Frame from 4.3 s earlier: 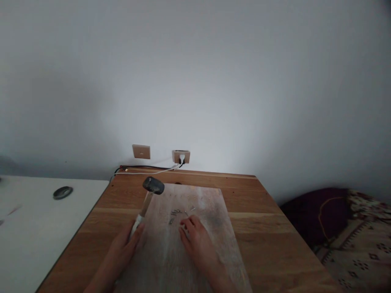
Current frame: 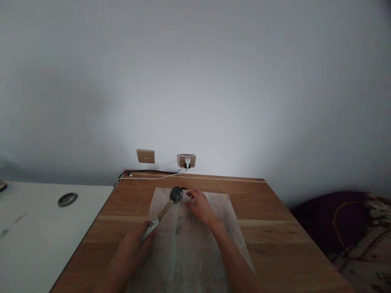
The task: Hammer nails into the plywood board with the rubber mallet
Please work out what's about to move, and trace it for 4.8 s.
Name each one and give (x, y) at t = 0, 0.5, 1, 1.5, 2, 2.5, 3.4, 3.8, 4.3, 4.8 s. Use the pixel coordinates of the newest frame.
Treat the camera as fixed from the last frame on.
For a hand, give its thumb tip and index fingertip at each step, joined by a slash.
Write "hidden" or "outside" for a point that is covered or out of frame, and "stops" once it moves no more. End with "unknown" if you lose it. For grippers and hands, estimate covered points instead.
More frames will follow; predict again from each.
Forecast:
rubber mallet with black head and white grip: (161, 214) (157, 215) (159, 214) (167, 213) (163, 213) (164, 214) (175, 214) (170, 213) (170, 214) (179, 211)
left hand: (153, 230)/(154, 227) (151, 232)/(153, 229) (153, 230)/(155, 227) (160, 228)/(161, 225) (156, 230)/(157, 225) (158, 229)/(160, 224) (169, 228)/(168, 224) (164, 228)/(164, 224) (164, 230)/(164, 225) (174, 226)/(174, 222)
right hand: (188, 204)/(184, 197) (183, 212)/(178, 210) (184, 202)/(180, 201) (192, 208)/(190, 201) (193, 206)/(188, 204) (188, 202)/(186, 204) (207, 217)/(199, 216) (204, 214)/(199, 214) (197, 203)/(193, 205) (196, 203)/(194, 203)

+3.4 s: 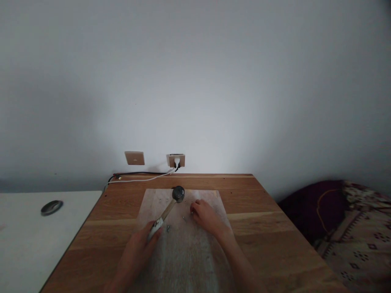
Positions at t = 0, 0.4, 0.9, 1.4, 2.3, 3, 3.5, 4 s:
rubber mallet with black head and white grip: (165, 213) (160, 213) (160, 214) (169, 210) (167, 211) (179, 209) (170, 207) (165, 208)
left hand: (158, 228)/(158, 224) (154, 228)/(155, 224) (154, 230)/(155, 225) (164, 225)/(165, 222) (163, 224)/(163, 223) (172, 223)/(173, 220) (167, 220)/(167, 218) (162, 221)/(162, 218)
right hand: (197, 214)/(189, 213) (194, 211)/(189, 211) (187, 202)/(184, 204) (186, 201)/(185, 202) (194, 203)/(189, 202) (194, 203)/(192, 193) (191, 215)/(186, 214) (171, 229)/(171, 231)

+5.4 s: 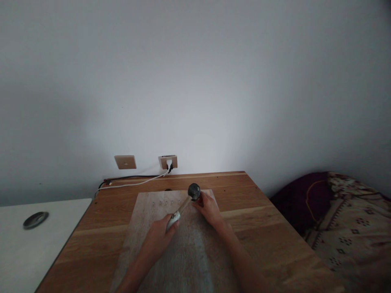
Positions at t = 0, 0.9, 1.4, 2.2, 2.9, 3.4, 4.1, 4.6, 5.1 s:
rubber mallet with black head and white grip: (181, 208) (159, 209) (176, 210) (189, 210) (189, 235) (204, 236) stops
plywood board: (175, 235) (175, 235) (175, 235) (175, 235) (175, 235) (179, 237) (240, 222) (223, 225) (188, 233)
left hand: (176, 222)/(177, 221) (157, 222)/(156, 223) (173, 224)/(174, 225) (185, 223)/(186, 224) (174, 253)/(180, 240) (135, 251)/(138, 243) (223, 253)/(223, 234) (195, 252)/(194, 234) (153, 220)/(155, 213)
right hand: (196, 205)/(194, 195) (163, 227)/(161, 226) (204, 200)/(198, 198) (202, 203)/(202, 193) (225, 216)/(223, 205) (226, 263)/(227, 248) (293, 248)/(288, 233) (282, 260)/(274, 247) (227, 206)/(224, 205)

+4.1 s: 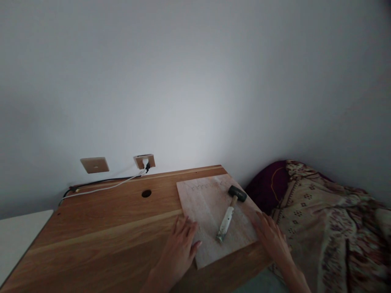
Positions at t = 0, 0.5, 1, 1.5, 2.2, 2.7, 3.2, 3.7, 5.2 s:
plywood board: (215, 212) (200, 216) (166, 229) stops
bunch of small metal nails: (205, 186) (205, 186) (205, 186) (205, 186) (205, 186) (205, 186) (174, 198) (132, 215) hidden
left hand: (198, 242)/(198, 225) (172, 246)/(171, 230) (128, 222)/(131, 215) (140, 206)/(145, 203) (146, 205)/(147, 204) (141, 189)/(143, 198) (154, 196)/(152, 202) (134, 208)/(139, 199) unknown
right hand: (257, 226)/(255, 214) (249, 238)/(243, 228) (202, 198)/(200, 198) (185, 182)/(185, 187) (180, 182)/(179, 189) (175, 187)/(174, 191) (164, 195)/(164, 197) (158, 198)/(160, 202) unknown

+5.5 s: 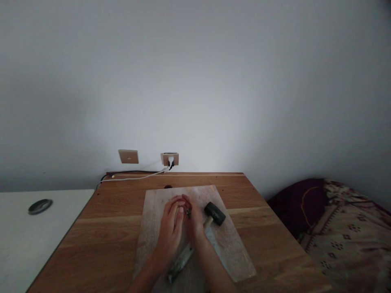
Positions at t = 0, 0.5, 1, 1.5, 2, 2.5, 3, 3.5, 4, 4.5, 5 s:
rubber mallet with black head and white grip: (204, 228) (204, 228) (204, 228) (204, 228) (204, 228) (204, 228) (190, 235) (204, 245) (220, 240) stops
plywood board: (186, 225) (186, 225) (175, 225) (126, 226) (124, 225) (138, 227) (174, 231) (177, 229) stops
bunch of small metal nails: (188, 213) (180, 215) stops
left hand: (179, 211)/(179, 205) (160, 267)/(165, 248) (152, 274)/(158, 250) (68, 284)/(93, 261) (66, 281)/(91, 258) (67, 267)/(90, 243) (174, 260)/(174, 247) (188, 263)/(193, 255) (159, 211)/(159, 210) (165, 209)/(169, 208) (187, 199)/(189, 200)
right hand: (191, 198)/(178, 195) (226, 210)/(216, 207) (220, 245)/(217, 233) (171, 251)/(175, 232) (170, 252)/(173, 233) (183, 245)/(182, 234) (224, 249)/(220, 246) (208, 241)/(199, 243) (216, 239)/(213, 237) unknown

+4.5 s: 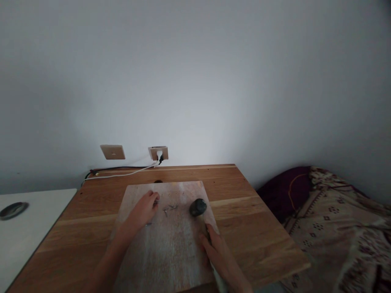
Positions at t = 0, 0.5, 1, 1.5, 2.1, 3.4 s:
rubber mallet with black head and white grip: (208, 234) (214, 231) (224, 231) (221, 230) (208, 215) (203, 233)
left hand: (154, 204)/(158, 204) (176, 193)/(178, 195) (189, 193)/(193, 190) (189, 193)/(192, 191) (188, 194)/(194, 185) (183, 192)/(186, 191)

